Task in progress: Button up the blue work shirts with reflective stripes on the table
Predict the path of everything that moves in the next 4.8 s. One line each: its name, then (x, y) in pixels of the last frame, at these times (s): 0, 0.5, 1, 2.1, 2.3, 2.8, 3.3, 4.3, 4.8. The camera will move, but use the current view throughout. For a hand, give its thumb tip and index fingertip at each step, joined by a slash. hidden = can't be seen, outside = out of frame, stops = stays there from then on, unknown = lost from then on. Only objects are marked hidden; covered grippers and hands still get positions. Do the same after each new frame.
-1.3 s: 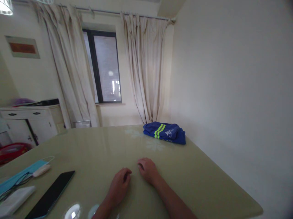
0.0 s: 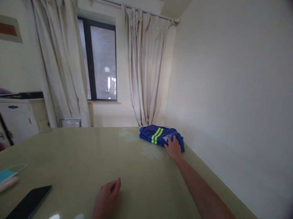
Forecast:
blue work shirt with reflective stripes: (161, 134) (153, 144) (144, 157) (130, 160) (130, 160) (131, 159) (135, 162) (132, 180) (135, 158)
left hand: (123, 177)/(118, 192) (120, 177)/(119, 179) (139, 179)/(141, 166) unknown
right hand: (166, 144)/(167, 138) (147, 155)/(145, 150) (160, 155)/(157, 152) (160, 162)/(158, 161) (150, 172)/(149, 162) (156, 161)/(156, 163) (163, 159)/(164, 153) (149, 214)/(150, 186) (147, 165)/(149, 158)

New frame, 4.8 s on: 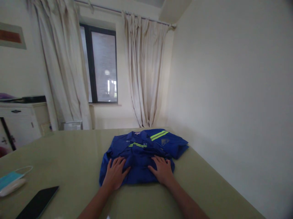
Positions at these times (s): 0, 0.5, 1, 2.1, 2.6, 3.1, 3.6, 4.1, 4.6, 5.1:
blue work shirt with reflective stripes: (137, 159) (137, 164) (137, 181) (135, 170) (134, 171) (134, 168) (133, 168) (133, 169) (133, 168) (133, 172)
left hand: (129, 168)/(127, 161) (117, 189)/(122, 183) outside (132, 172)/(136, 170) (136, 167)/(135, 175) (134, 166)/(135, 172) (135, 167)/(137, 171) (130, 166)/(131, 165) (132, 168)/(131, 162) (129, 174)/(131, 166)
right hand: (149, 165)/(151, 159) (160, 181)/(159, 181) (161, 214)/(158, 201) (141, 169)/(139, 166) (138, 175)/(137, 176) (136, 173)/(136, 176) (136, 171)/(137, 166) (137, 174)/(134, 169) (136, 170)/(133, 168) (135, 173)/(134, 171)

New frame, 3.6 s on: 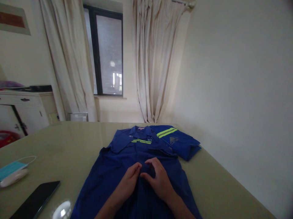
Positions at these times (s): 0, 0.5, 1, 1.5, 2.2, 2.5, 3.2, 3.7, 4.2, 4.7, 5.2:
blue work shirt with reflective stripes: (140, 169) (139, 169) (139, 167) (139, 171) (138, 167) (138, 167) (139, 171) (140, 182) (142, 173) stops
left hand: (142, 168)/(144, 172) (136, 165)/(136, 163) (138, 168)/(136, 160) (135, 173)/(137, 164) (137, 165)/(138, 169) (140, 163)/(140, 168) (137, 171)/(141, 172) (138, 190)/(142, 190) (139, 165)/(138, 171) (138, 164)/(139, 167) (137, 163)/(140, 165)
right hand: (143, 172)/(145, 166) (143, 175)/(140, 169) (143, 170)/(139, 166) (141, 173)/(140, 171) (140, 173)/(139, 175) (140, 172)/(139, 174) (145, 166)/(139, 164) (141, 173)/(141, 168) (142, 168)/(141, 170) (140, 169)/(139, 171) (141, 167)/(142, 170)

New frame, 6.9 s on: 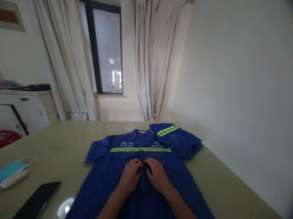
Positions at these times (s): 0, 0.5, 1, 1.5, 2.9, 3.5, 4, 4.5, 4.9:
blue work shirt with reflective stripes: (141, 173) (142, 179) (142, 181) (144, 178) stops
left hand: (140, 170)/(144, 170) (139, 181)/(143, 166) (140, 167)/(141, 170) (140, 158)/(141, 160) (143, 159)/(148, 156) (146, 161)/(149, 156) (145, 154)/(147, 154) (145, 155)/(147, 155) (144, 157)/(147, 156)
right hand: (148, 169)/(142, 162) (148, 166)/(143, 164) (145, 163)/(144, 163) (145, 160)/(143, 162) (147, 157)/(147, 163) (145, 157)/(146, 162) (148, 156)/(146, 158) stops

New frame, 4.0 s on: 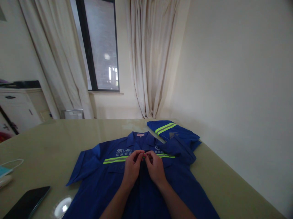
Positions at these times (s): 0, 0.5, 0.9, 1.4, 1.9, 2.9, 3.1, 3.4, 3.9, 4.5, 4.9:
blue work shirt with reflective stripes: (142, 178) (143, 178) (143, 178) (142, 179) (143, 179) (143, 180) (144, 182) (142, 183) (142, 178) (141, 169) (141, 173)
left hand: (143, 153)/(144, 152) (143, 154)/(145, 153) (142, 155)/(145, 154) (143, 159)/(147, 158) (147, 164)/(152, 158) (136, 161)/(141, 162) (140, 166)/(145, 166) (146, 208)/(144, 184) (143, 179)/(142, 163) (140, 158)/(141, 156) (131, 169)/(138, 166)
right hand: (146, 154)/(144, 157) (145, 154)/(144, 155) (144, 154)/(144, 156) (145, 157)/(146, 160) (147, 161)/(150, 165) (147, 156)/(145, 162) (149, 156)/(148, 163) (147, 158)/(147, 163) (148, 182)/(146, 169) (145, 165)/(145, 154) (146, 166)/(146, 155)

